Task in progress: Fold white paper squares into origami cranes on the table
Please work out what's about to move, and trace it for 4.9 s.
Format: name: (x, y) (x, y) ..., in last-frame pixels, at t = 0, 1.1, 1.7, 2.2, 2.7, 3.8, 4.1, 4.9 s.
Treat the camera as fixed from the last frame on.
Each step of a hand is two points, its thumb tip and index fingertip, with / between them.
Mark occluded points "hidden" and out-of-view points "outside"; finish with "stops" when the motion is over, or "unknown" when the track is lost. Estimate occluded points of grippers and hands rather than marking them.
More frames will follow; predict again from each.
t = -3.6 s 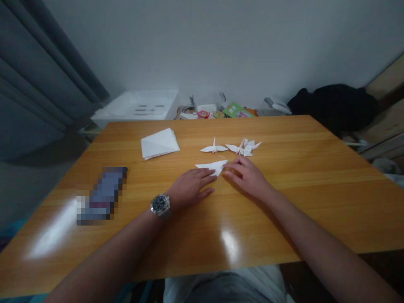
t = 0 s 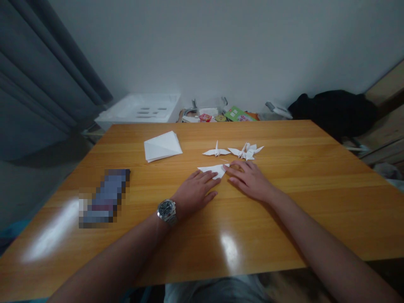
folded white paper: (216, 170) (216, 170) (216, 169) (217, 169) (213, 165) (215, 176) (216, 178) (218, 179)
left hand: (217, 193)/(221, 181) (217, 192)/(221, 181) (217, 193)/(221, 180) (217, 192)/(221, 181) (217, 190)/(218, 172) (220, 190)/(217, 177) (216, 188)/(219, 180) (214, 186)/(218, 180)
right hand: (231, 179)/(224, 168) (231, 178)/(226, 164) (228, 187)/(219, 173) (233, 174)/(228, 162) (233, 178)/(227, 168) (229, 183)/(221, 172) (228, 184)/(220, 175) (228, 184)/(221, 181)

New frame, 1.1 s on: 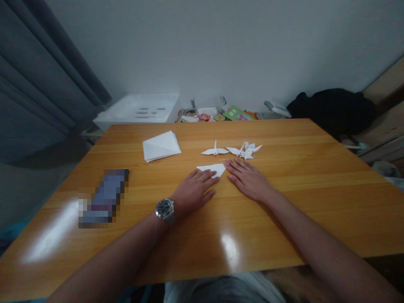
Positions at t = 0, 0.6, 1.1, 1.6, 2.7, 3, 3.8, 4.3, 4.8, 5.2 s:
folded white paper: (215, 169) (214, 168) (215, 169) (212, 164) (214, 176) (215, 178) stops
left hand: (216, 192)/(220, 180) (216, 192)/(220, 179) (216, 192)/(220, 180) (216, 189)/(217, 171) (219, 190)/(216, 176) (215, 187)/(217, 179) (213, 185)/(216, 180) stops
right hand: (230, 177)/(225, 163) (226, 186)/(218, 172) (232, 173)/(227, 162) (232, 177)/(226, 167) (227, 183)/(220, 171) (227, 183)/(218, 175) (227, 183)/(220, 180) (226, 182)/(221, 181) (226, 179)/(223, 180) (224, 178)/(222, 180)

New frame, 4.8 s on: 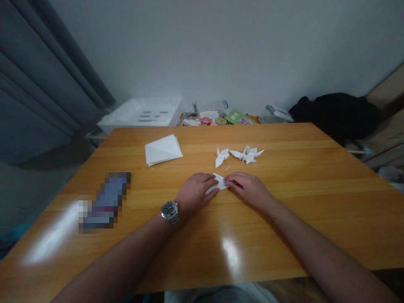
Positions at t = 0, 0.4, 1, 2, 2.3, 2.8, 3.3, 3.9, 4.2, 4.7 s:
folded white paper: (219, 182) (220, 182) (220, 179) (222, 178) (220, 181) (216, 189) (218, 190) (220, 188) (219, 185) (213, 181)
left hand: (219, 190)/(219, 184) (216, 188)/(218, 185) (213, 183)/(214, 179) (215, 182)/(215, 182) (216, 184)/(217, 181) (211, 182)/(214, 183) (212, 182)/(217, 179) (216, 181)/(221, 175) (213, 175)/(220, 177) (205, 169)/(212, 172)
right hand: (228, 184)/(224, 185) (226, 183)/(224, 185) (225, 187)/(218, 181) (223, 187)/(219, 184) (221, 191)/(220, 190) (222, 189)/(222, 190) (223, 189)/(220, 187) (227, 185)/(220, 181) (226, 186)/(218, 182) (230, 185)/(221, 184)

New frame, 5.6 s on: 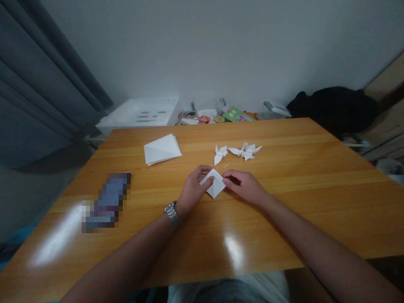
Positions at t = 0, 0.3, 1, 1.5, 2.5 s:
folded white paper: (215, 183) (216, 187) (219, 194) (221, 196) (218, 187)
left hand: (214, 178)/(212, 171) (216, 174)/(214, 178) (219, 179)/(217, 182) (221, 180)/(218, 185) (216, 175)/(214, 180)

